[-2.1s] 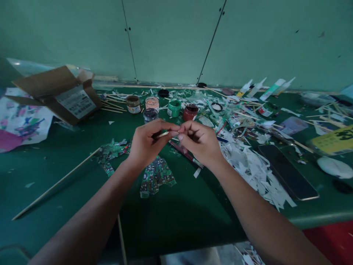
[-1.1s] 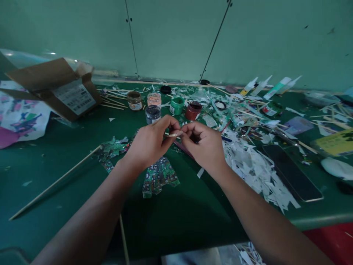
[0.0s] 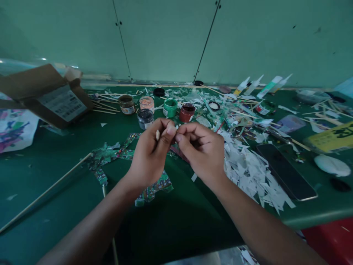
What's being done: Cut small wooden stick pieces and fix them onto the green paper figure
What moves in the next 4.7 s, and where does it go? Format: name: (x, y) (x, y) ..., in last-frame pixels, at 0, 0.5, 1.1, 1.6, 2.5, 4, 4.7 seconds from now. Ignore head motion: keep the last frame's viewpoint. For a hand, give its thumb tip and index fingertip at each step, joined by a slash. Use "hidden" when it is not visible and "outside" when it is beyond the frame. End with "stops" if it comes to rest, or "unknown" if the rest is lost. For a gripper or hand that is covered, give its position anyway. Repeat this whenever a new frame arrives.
short thin wooden stick: (159, 135) (166, 135) (173, 146) (168, 144) (161, 139) (173, 139) (190, 133)
left hand: (175, 125)/(173, 137) (172, 132)/(172, 136) (164, 144)/(172, 142) (171, 139)/(173, 142) (175, 128)/(176, 142) (174, 139)/(172, 150) (166, 147)/(164, 124)
right hand: (175, 136)/(175, 138) (176, 138)/(176, 140) (175, 144)/(180, 146) (175, 141)/(181, 145) (177, 136)/(180, 146) (174, 132)/(176, 143) (209, 110)/(208, 120)

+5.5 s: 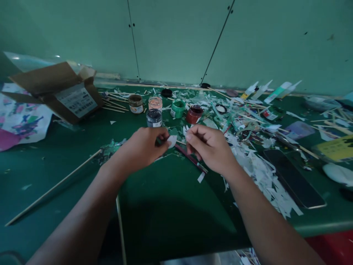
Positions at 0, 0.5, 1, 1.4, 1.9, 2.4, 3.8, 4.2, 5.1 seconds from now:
green patterned paper figure with rods: (165, 149) (167, 157) (166, 160) (171, 165) (171, 163) (169, 163) (172, 160) (174, 162) (176, 160)
short thin wooden stick: (186, 137) (185, 139) (185, 138) (186, 142) (188, 147) (191, 153) (191, 151) hidden hidden
left hand: (172, 145)/(168, 146) (175, 143)/(178, 141) (179, 138)/(179, 144) (188, 147)/(183, 135) (187, 146)/(187, 139) (185, 145)/(179, 142) (187, 144)/(184, 137) (187, 146)/(184, 141) (187, 144)/(188, 139)
right hand: (185, 134)/(188, 144) (182, 134)/(184, 145) (183, 134)/(186, 143) (184, 138)/(184, 145) (181, 139)/(180, 145) (181, 142)/(181, 145) (179, 139)/(182, 145) (180, 142)/(181, 146) (180, 138)/(177, 141)

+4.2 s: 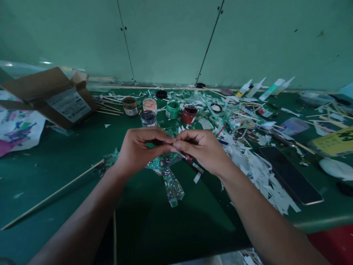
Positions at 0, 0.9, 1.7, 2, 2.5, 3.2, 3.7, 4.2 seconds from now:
short thin wooden stick: hidden hidden (182, 147) (183, 147) (177, 140) (186, 143) (189, 145) (188, 146)
left hand: (179, 148)/(176, 143) (179, 145)/(179, 140) (184, 147)/(177, 132) (185, 148)/(179, 133) (183, 144)/(182, 137) (168, 136)/(167, 133) (171, 139)/(171, 136) (169, 139)/(170, 137)
right hand: (171, 144)/(173, 147) (171, 140)/(170, 143) (174, 137)/(174, 139) (174, 136)/(176, 139) (176, 135)/(182, 138) (247, 111)/(232, 110) (294, 175)/(284, 170) (302, 178)/(296, 176)

